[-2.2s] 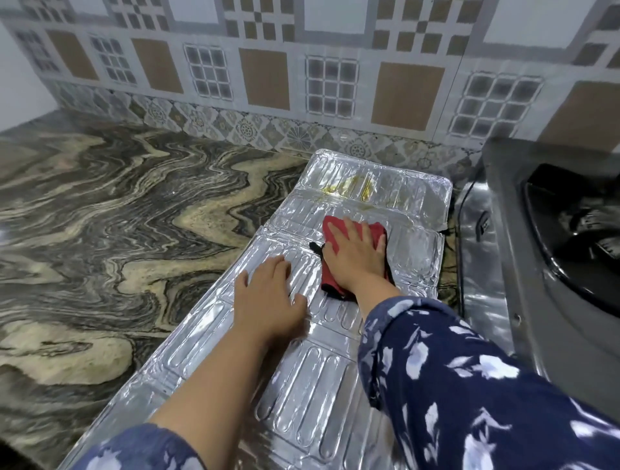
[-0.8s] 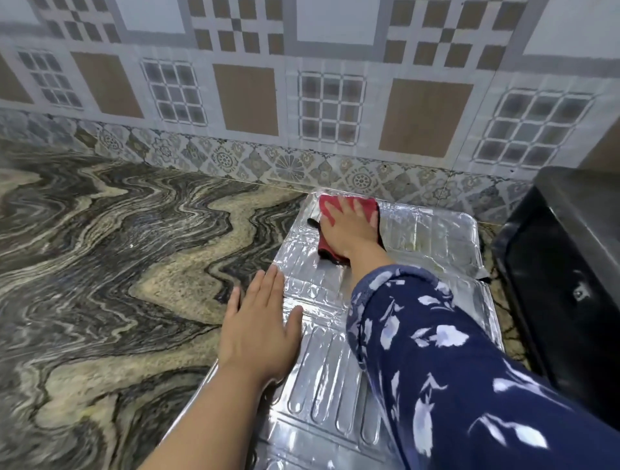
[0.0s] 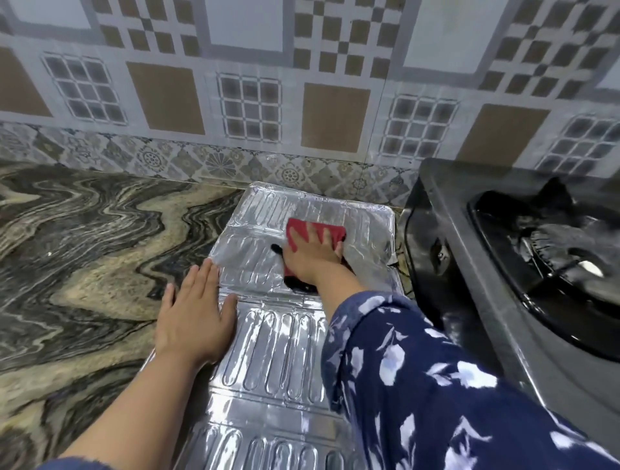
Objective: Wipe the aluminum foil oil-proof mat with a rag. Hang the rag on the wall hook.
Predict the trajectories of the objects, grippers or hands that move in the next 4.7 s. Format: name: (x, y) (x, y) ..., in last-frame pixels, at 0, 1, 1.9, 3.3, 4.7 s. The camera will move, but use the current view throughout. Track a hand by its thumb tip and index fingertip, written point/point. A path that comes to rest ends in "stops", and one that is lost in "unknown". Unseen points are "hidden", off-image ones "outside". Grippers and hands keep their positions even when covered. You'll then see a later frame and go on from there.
red rag with black trim: (314, 252) (308, 271) (328, 369) outside outside
left hand: (232, 288)/(213, 257) (231, 290)/(212, 260) (285, 319)/(270, 313) outside (267, 77)/(291, 72)
right hand: (285, 243)/(292, 225) (272, 270)/(280, 240) (332, 331)/(334, 297) outside (356, 62)/(335, 52)

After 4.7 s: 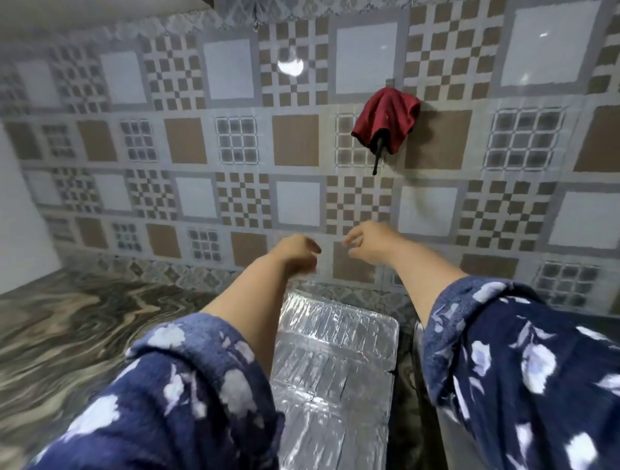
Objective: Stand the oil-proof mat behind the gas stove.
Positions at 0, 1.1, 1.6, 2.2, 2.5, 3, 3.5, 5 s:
aluminum foil oil-proof mat: (325, 397) outside outside outside outside outside outside (211, 241)
left hand: (305, 258)/(319, 251) outside outside outside outside outside outside (105, 80)/(124, 77)
right hand: (351, 250)/(342, 242) (177, 453)/(174, 449) (123, 422)/(123, 423) (16, 340)/(21, 340) (11, 303)/(14, 310) (38, 297)/(26, 298) (105, 288)/(78, 285) (315, 75)/(296, 67)

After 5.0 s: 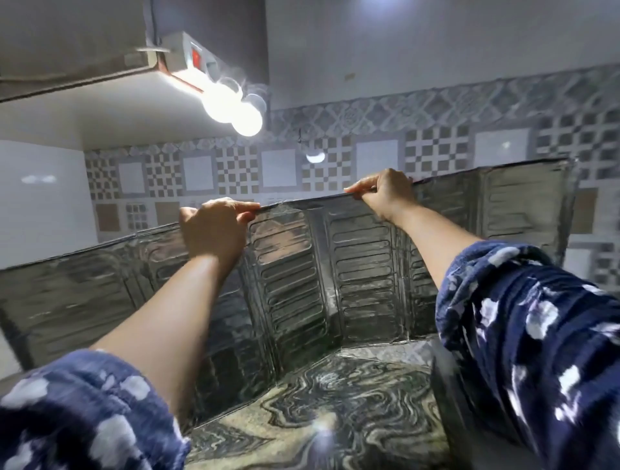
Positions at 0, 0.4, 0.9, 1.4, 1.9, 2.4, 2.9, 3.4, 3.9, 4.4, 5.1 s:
aluminum foil oil-proof mat: (295, 291) (420, 268) (475, 259) (457, 280) (451, 300) (453, 304) (450, 306) (449, 307) (470, 305) (466, 305) (465, 308)
left hand: (252, 205)/(256, 201) (375, 198)/(376, 193) (438, 203)/(438, 197) (422, 231)/(427, 226) (416, 264)/(422, 260) (415, 267)/(424, 264) (397, 272)/(407, 265) (403, 270)/(413, 268) (437, 272)/(436, 267) (427, 277)/(425, 269) (429, 282)/(423, 273)
right hand: (356, 194)/(345, 189) (466, 185)/(459, 179) (522, 194)/(514, 189) (494, 226)/(487, 221) (486, 262)/(479, 259) (464, 265)/(458, 262) (443, 265)/(438, 265) (451, 265)/(445, 266) (472, 263)/(466, 264) (457, 268)/(450, 267) (450, 268)/(444, 269)

